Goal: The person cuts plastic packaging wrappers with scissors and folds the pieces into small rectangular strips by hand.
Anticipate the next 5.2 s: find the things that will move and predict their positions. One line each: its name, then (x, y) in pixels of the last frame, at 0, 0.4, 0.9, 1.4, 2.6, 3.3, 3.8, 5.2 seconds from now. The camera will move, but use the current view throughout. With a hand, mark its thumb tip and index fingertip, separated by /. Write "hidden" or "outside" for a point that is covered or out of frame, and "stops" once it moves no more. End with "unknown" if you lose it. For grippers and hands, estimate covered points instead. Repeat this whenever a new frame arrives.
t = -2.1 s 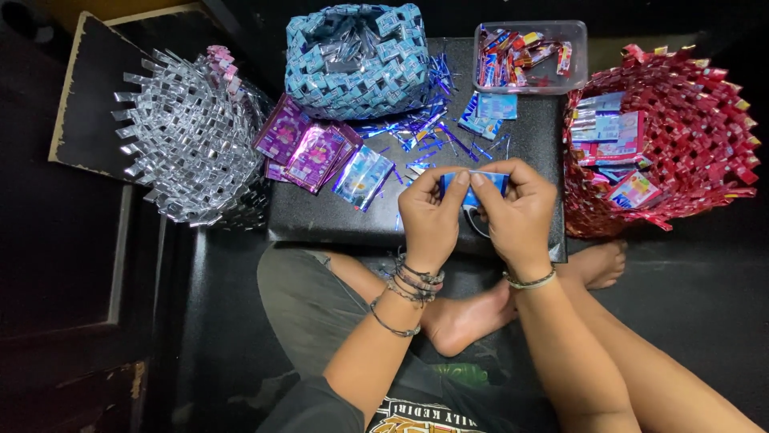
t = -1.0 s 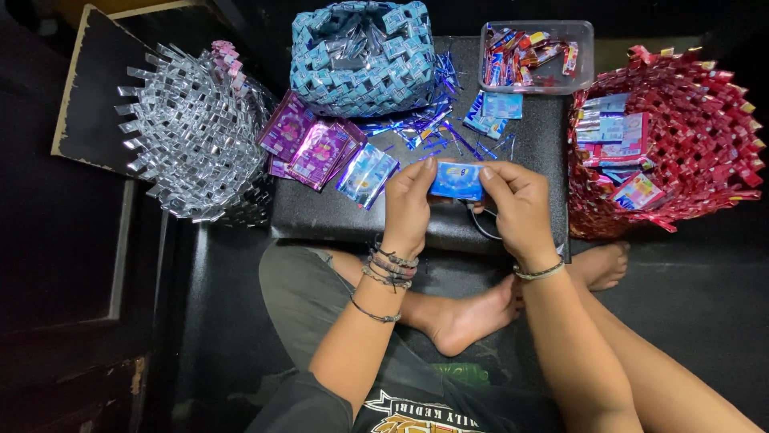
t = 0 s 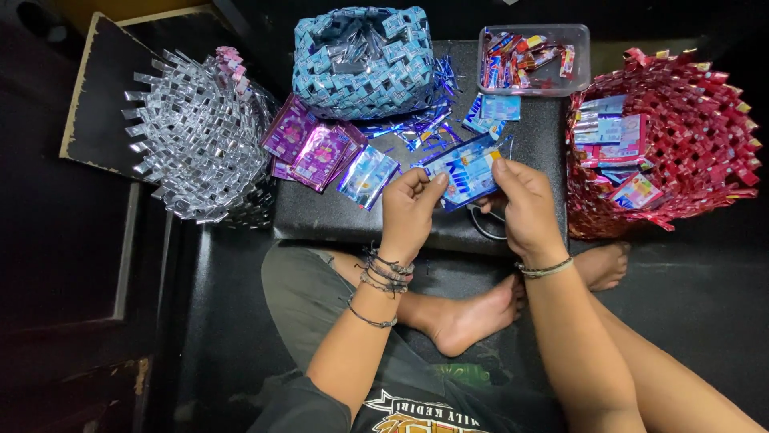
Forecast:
blue plastic sachet wrapper: (465, 172) (433, 148) (410, 133) (391, 129) (421, 152) (423, 152) (424, 156) (440, 168)
left hand: (445, 174)/(441, 197) (411, 156)/(410, 168) (391, 146)/(401, 165) (369, 145)/(385, 166) (397, 165)/(411, 187) (400, 165)/(413, 191) (407, 168)/(415, 180) (421, 165)/(427, 179)
right hand: (499, 159)/(478, 175) (489, 220)/(494, 189) (489, 222)/(489, 184) (484, 238)/(475, 200) (481, 232)/(473, 202) (480, 231)/(472, 201) stops

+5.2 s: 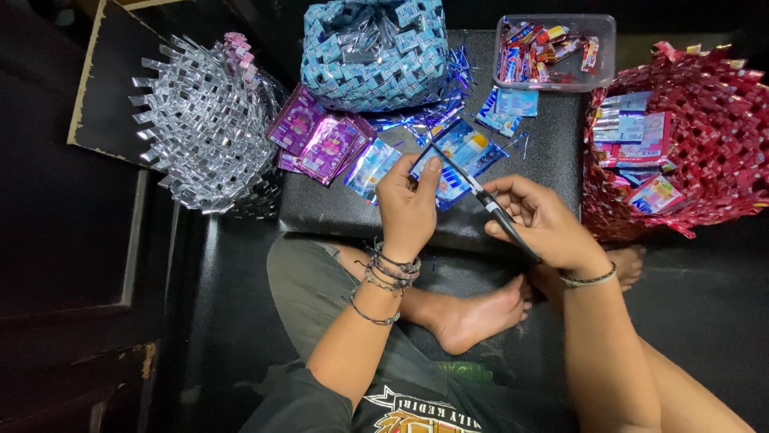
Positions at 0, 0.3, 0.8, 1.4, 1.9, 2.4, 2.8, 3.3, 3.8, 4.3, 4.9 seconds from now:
blue plastic sachet wrapper: (457, 162) (459, 164) (401, 167) (401, 160) (449, 197) (448, 189) (439, 173) (411, 185) (385, 183) (390, 176) (424, 172)
black-handled scissors: (487, 200) (487, 200) (499, 181) (474, 190) (482, 188) stops
left hand: (436, 158)/(442, 173) (438, 161)/(446, 174) (393, 155)/(403, 163) (403, 164)/(404, 171) (448, 190)/(452, 209) (444, 186)/(439, 200) (431, 180)/(420, 183) (411, 193)/(423, 206) (381, 188)/(394, 194) (387, 185)/(403, 192) (412, 183)/(436, 165)
right hand: (488, 229)/(484, 192) (486, 229)/(482, 190) (500, 214)/(510, 179) (491, 219)/(493, 184) (455, 198)/(461, 200) (454, 194)/(465, 189) (448, 181)/(443, 191) (416, 196)/(416, 216) (399, 209)/(397, 206) (398, 193)/(401, 204) (434, 198)/(436, 200)

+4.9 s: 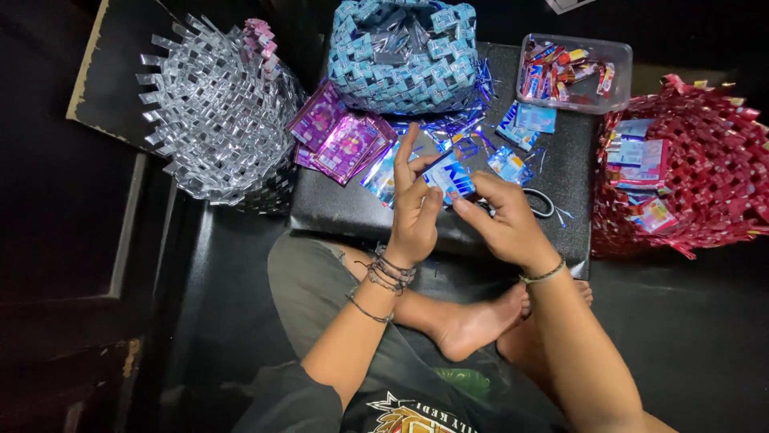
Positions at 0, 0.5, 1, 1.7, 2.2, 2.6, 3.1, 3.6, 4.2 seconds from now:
blue plastic sachet wrapper: (449, 178) (452, 185) (444, 191) (427, 200) (430, 200) (429, 201) (437, 212) (442, 216) (442, 218)
black-handled scissors: (511, 200) (511, 200) (511, 200) (511, 200) (489, 196) (497, 194) (516, 230) (516, 235) (512, 236)
left hand: (439, 187)/(462, 172) (428, 188)/(422, 130) (440, 187)/(461, 195) (433, 198)/(445, 186) (435, 196)/(451, 204) (436, 199)/(447, 210) (442, 217)/(448, 216) (447, 223)/(451, 228) (445, 224)/(450, 228)
right hand: (456, 204)/(456, 206) (478, 221)/(451, 212) (462, 231)/(445, 222) (514, 219)/(500, 196) (512, 228)/(516, 187) (518, 225)/(514, 185) (527, 272)/(510, 221) (528, 270)/(507, 226) (525, 270)/(505, 228)

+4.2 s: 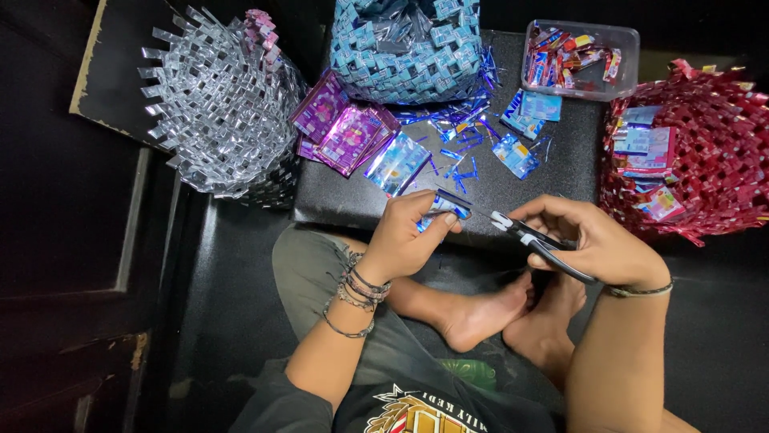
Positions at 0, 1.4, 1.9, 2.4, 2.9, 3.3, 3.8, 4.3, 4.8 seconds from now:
blue plastic sachet wrapper: (446, 213) (451, 217) (439, 193) (442, 187) (455, 201) (456, 197) (435, 188) (431, 189) (431, 193)
black-handled scissors: (518, 231) (511, 230) (513, 186) (503, 179) (507, 181) (507, 181) (507, 181) (503, 182) (500, 208)
left hand: (449, 219)/(454, 224) (457, 225)/(460, 230) (441, 199)/(458, 198) (430, 188)/(463, 193) (443, 199)/(460, 214) (444, 216)/(471, 184) (441, 179)/(451, 193) (439, 184)/(445, 192) (436, 190)/(437, 198)
right hand: (530, 267)/(510, 223) (525, 264)/(506, 227) (527, 220)/(530, 182) (497, 205)/(492, 178) (471, 210)/(471, 196) (473, 203)/(466, 210) (501, 214)/(497, 194) (518, 215)/(521, 175) (504, 249)/(499, 197)

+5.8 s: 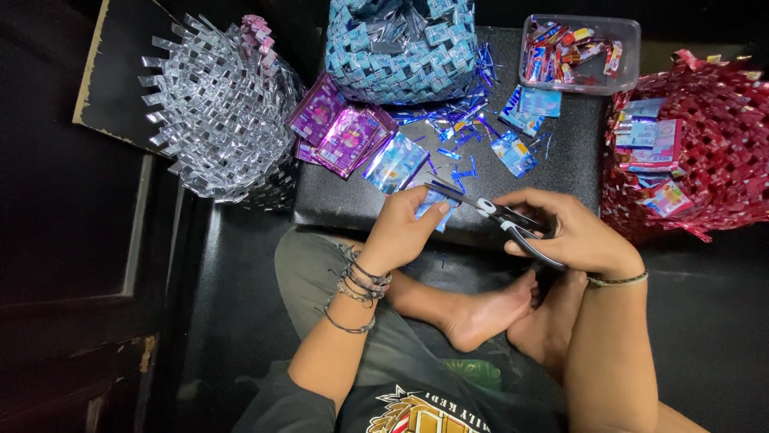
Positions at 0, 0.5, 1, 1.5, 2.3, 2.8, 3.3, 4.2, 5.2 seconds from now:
blue plastic sachet wrapper: (439, 204) (439, 207) (440, 208) (445, 217) (435, 187) (456, 183) (465, 186) (454, 213) (454, 192)
black-handled scissors: (499, 215) (499, 217) (501, 219) (497, 220) (509, 186) stops
left hand: (444, 204)/(439, 220) (443, 209)/(438, 217) (444, 209)/(442, 212) (449, 215)/(449, 216) (439, 189)/(447, 188) (458, 193)/(468, 164) (456, 195)/(447, 171) (462, 194)/(451, 181) (454, 184)/(455, 176)
right hand: (506, 254)/(497, 209) (514, 253)/(498, 213) (515, 249)/(499, 218) (512, 251)/(494, 220) (525, 216)/(530, 187) (461, 208)/(457, 196) (478, 193)/(476, 211) (452, 241)/(472, 232) (471, 189)/(466, 184)

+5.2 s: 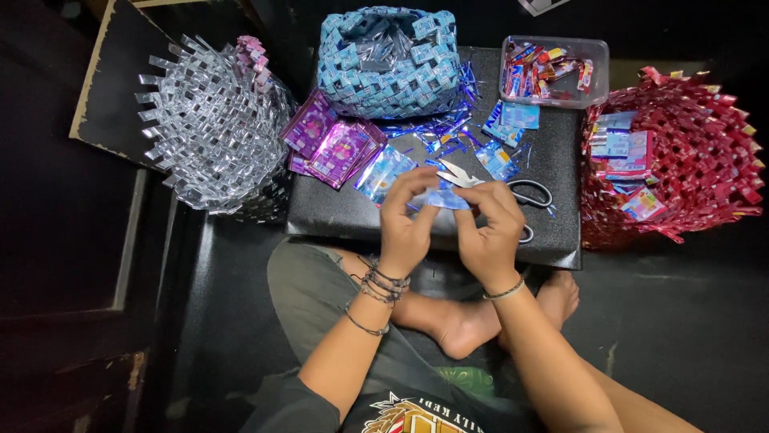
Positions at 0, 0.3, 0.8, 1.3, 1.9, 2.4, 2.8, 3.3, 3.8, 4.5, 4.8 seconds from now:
blue plastic sachet wrapper: (441, 200) (447, 202) (453, 216) (452, 213) (451, 236) (451, 242) (468, 236) (475, 237) (464, 234) (440, 232) (442, 232)
left hand: (440, 193)/(441, 185) (446, 198)/(448, 191) (439, 210)/(449, 224) (440, 202)/(440, 225) (452, 207)/(451, 237) (461, 202)/(464, 232) (458, 221)/(460, 233) (463, 219)/(465, 225) (445, 214)/(453, 224) (437, 208)/(428, 230) (450, 207)/(437, 226)
right hand: (457, 197)/(452, 192) (461, 211)/(459, 221) (466, 209)/(458, 220) (466, 203)/(472, 183) (456, 242)/(458, 227) (469, 240)/(464, 246) (472, 227)/(472, 234) (482, 215)/(476, 234) (476, 226)/(468, 206) (439, 230)/(442, 229) (455, 219)/(457, 236)

